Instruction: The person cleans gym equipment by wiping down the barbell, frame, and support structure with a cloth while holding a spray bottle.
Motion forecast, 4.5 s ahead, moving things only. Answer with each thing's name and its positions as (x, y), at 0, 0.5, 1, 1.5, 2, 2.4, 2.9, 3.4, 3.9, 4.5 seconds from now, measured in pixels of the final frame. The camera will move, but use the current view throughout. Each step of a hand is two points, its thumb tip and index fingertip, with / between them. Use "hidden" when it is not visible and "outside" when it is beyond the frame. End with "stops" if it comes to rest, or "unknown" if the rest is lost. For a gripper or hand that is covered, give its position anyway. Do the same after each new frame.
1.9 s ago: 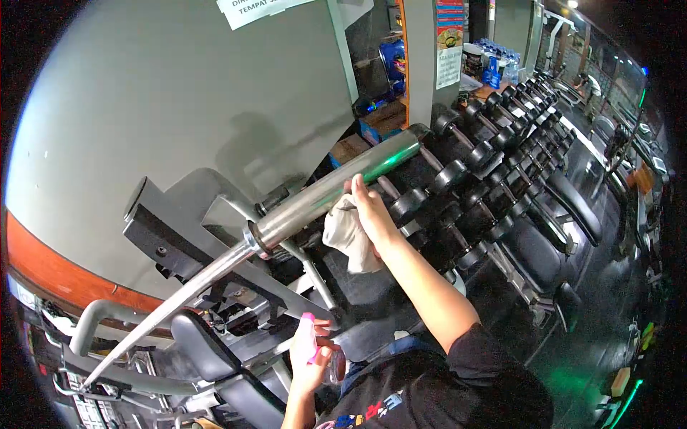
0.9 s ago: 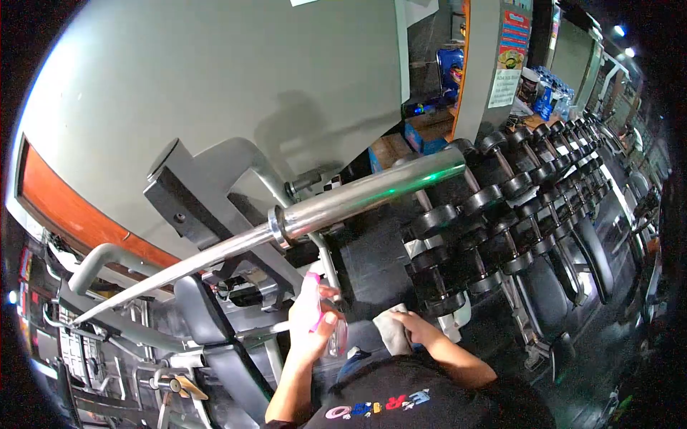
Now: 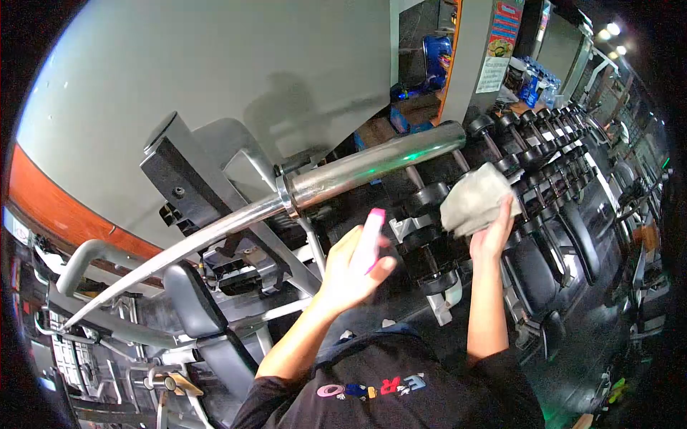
beige cleaning cloth: (476, 201) (311, 202) (424, 161) (444, 117) (451, 158) (452, 127) (431, 130) (389, 152) (444, 151) (447, 116)
spray bottle with pink nozzle: (367, 247) (321, 309) (312, 320) (320, 316) (331, 311) (329, 308) (332, 307) (336, 306) (344, 309) (348, 305)
left hand: (394, 263)/(380, 214) (335, 319)/(329, 310) (329, 329)/(323, 318) (337, 327)/(332, 316) (347, 324)/(341, 311) (346, 316)/(340, 305) (349, 313)/(342, 303) (354, 315)/(347, 303) (362, 312)/(356, 302) (364, 307)/(357, 296)
right hand: (511, 195)/(501, 185) (302, 240)/(293, 215) (427, 172)/(424, 144) (424, 139)/(426, 122) (459, 121)/(448, 124) (461, 136)/(453, 116) (413, 143)/(414, 121) (376, 188)/(367, 176) (450, 127)/(443, 124) (438, 139)/(429, 119)

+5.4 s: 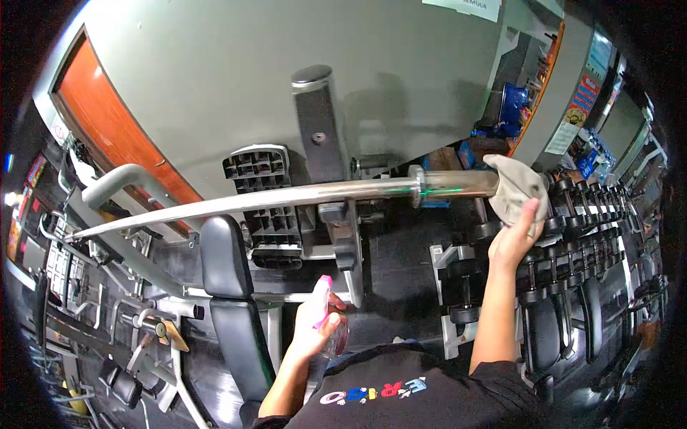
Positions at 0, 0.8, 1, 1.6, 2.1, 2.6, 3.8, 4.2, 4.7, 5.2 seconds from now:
beige cleaning cloth: (515, 191) (440, 275) (449, 282) (301, 140) (358, 29) (292, 154) (289, 10) (182, 32) (289, 86) (316, 81)
spray bottle with pink nozzle: (326, 313) (270, 215) (274, 253) (260, 309) (269, 314) (253, 325) (267, 300) (282, 278) (277, 258) (272, 202)
left hand: (341, 316)/(336, 285) (289, 228)/(288, 226) (290, 267)/(288, 258) (270, 314)/(274, 277) (284, 320)/(281, 285) (265, 331)/(265, 305) (277, 313)/(280, 299) (294, 283)/(296, 270) (288, 251)/(293, 239) (273, 210)/(285, 201)
right hand: (534, 200)/(533, 184) (462, 285)/(462, 265) (467, 290)/(474, 274) (312, 158)/(294, 133) (366, 13)/(359, 2) (285, 180)/(282, 172) outside (175, 17)/(165, 26) (291, 126)/(289, 124) (302, 128)/(304, 122)

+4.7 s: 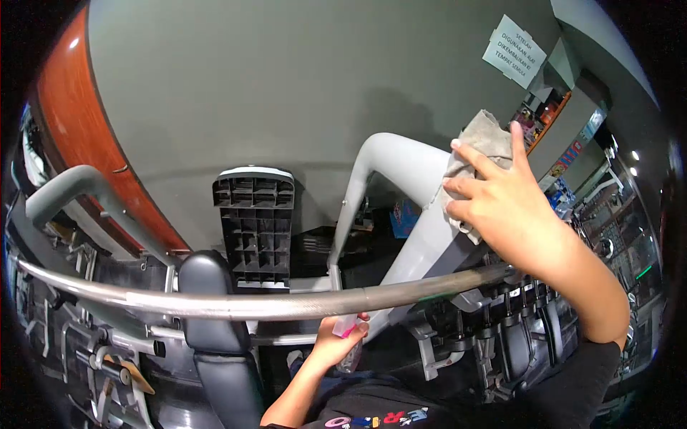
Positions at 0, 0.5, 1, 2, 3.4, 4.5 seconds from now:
beige cleaning cloth: (476, 161) (452, 143) (401, 135) (566, 200) (465, 336) (461, 317)
spray bottle with pink nozzle: (347, 335) (339, 269) (318, 279) (359, 259) (396, 359) (374, 386)
left hand: (364, 327)/(362, 310) (351, 283)/(354, 267) (330, 293)/(330, 282) (369, 276)/(382, 250) (410, 363)/(403, 348) (388, 393)/(384, 358)
right hand: (476, 217)/(460, 208) (417, 192)/(414, 183) (379, 166)/(374, 161) (565, 195)/(578, 177) (467, 327)/(462, 319) (458, 318)/(453, 315)

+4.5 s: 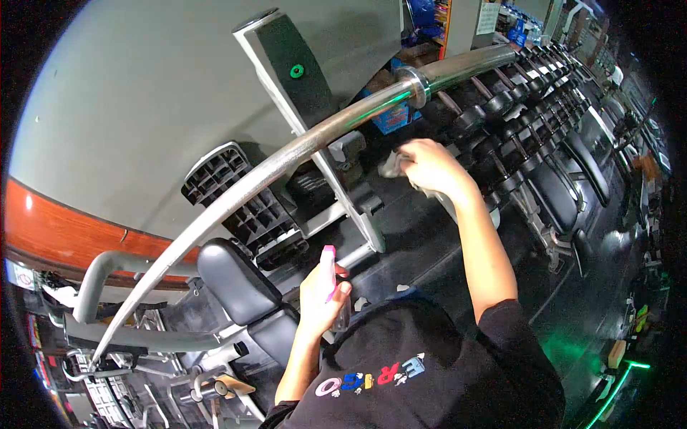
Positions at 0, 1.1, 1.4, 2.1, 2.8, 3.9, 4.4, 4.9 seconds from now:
beige cleaning cloth: (406, 172) (417, 188) (398, 240) (318, 232) (376, 267) (349, 279) (413, 242) (461, 226)
spray bottle with pink nozzle: (332, 282) (314, 306) (306, 305) (294, 289) (265, 315) (311, 288) (381, 281) (445, 232)
left hand: (350, 285)/(331, 248) (330, 309)/(324, 299) (320, 309)/(305, 275) (311, 298)/(307, 287) (278, 319)/(276, 301) (323, 306)/(333, 276) (402, 295)/(398, 263) (463, 243)/(447, 233)
right hand: (399, 173)/(398, 173) (439, 174)/(433, 169) (403, 230)/(406, 218) (323, 225)/(317, 211) (372, 258)/(364, 256) (359, 285)/(361, 262) (422, 249)/(421, 233) (452, 221)/(447, 218)

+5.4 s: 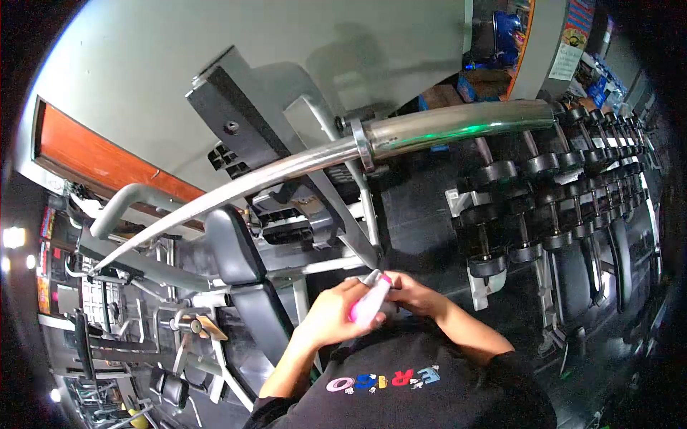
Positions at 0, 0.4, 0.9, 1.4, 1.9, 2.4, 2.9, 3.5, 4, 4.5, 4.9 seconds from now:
beige cleaning cloth: (380, 292) (379, 283) (380, 234) (379, 140) (348, 147) (241, 108) (212, 74) (239, 80) (266, 108) (365, 244) (392, 238)
spray bottle with pink nozzle: (369, 300) (347, 296) (253, 282) (234, 162) (264, 168) (255, 242) (243, 287) (303, 306) (359, 280) (372, 278) (372, 292)
left hand: (381, 318)/(369, 298) (358, 319)/(350, 291) (281, 306)/(266, 268) (267, 173)/(224, 169) (297, 179)/(254, 168) (301, 241)/(265, 246) (279, 274)/(256, 279) (329, 296)/(317, 299) (384, 277)/(371, 279) (390, 273)/(385, 275) (387, 285)/(380, 286)
right hand: (380, 297)/(368, 285) (386, 275)/(377, 276) (396, 214)/(382, 214) (395, 130)/(383, 134) (352, 131)/(347, 131) (264, 148)/(241, 136) (237, 140)/(212, 135) (248, 115)/(234, 93) (276, 138)/(252, 116) (369, 228)/(368, 220) (392, 225)/(389, 229)

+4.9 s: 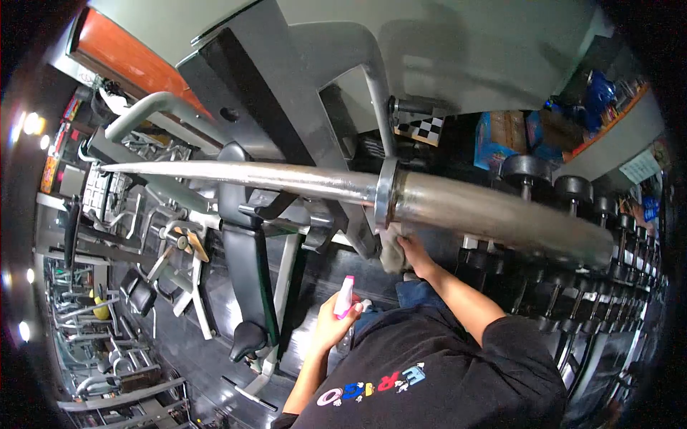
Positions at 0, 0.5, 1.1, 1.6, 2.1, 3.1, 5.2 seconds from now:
beige cleaning cloth: (393, 249) (381, 312) (379, 328) (378, 324) (410, 302) (348, 208) hidden
spray bottle with pink nozzle: (345, 305) (330, 319) (330, 317) (335, 308) (378, 283) (361, 329) (358, 330)
left hand: (361, 306)/(355, 302) (339, 307)/(343, 305) (338, 312)/(342, 302) (351, 310)/(350, 290) (397, 282)/(382, 267) (376, 330)/(360, 319) (376, 330)/(359, 320)
right hand: (398, 237)/(394, 238) (385, 306)/(384, 304) (377, 323)/(383, 317) (374, 319)/(380, 314) (407, 297)/(409, 292) (357, 179)/(356, 175) (360, 187)/(360, 173)

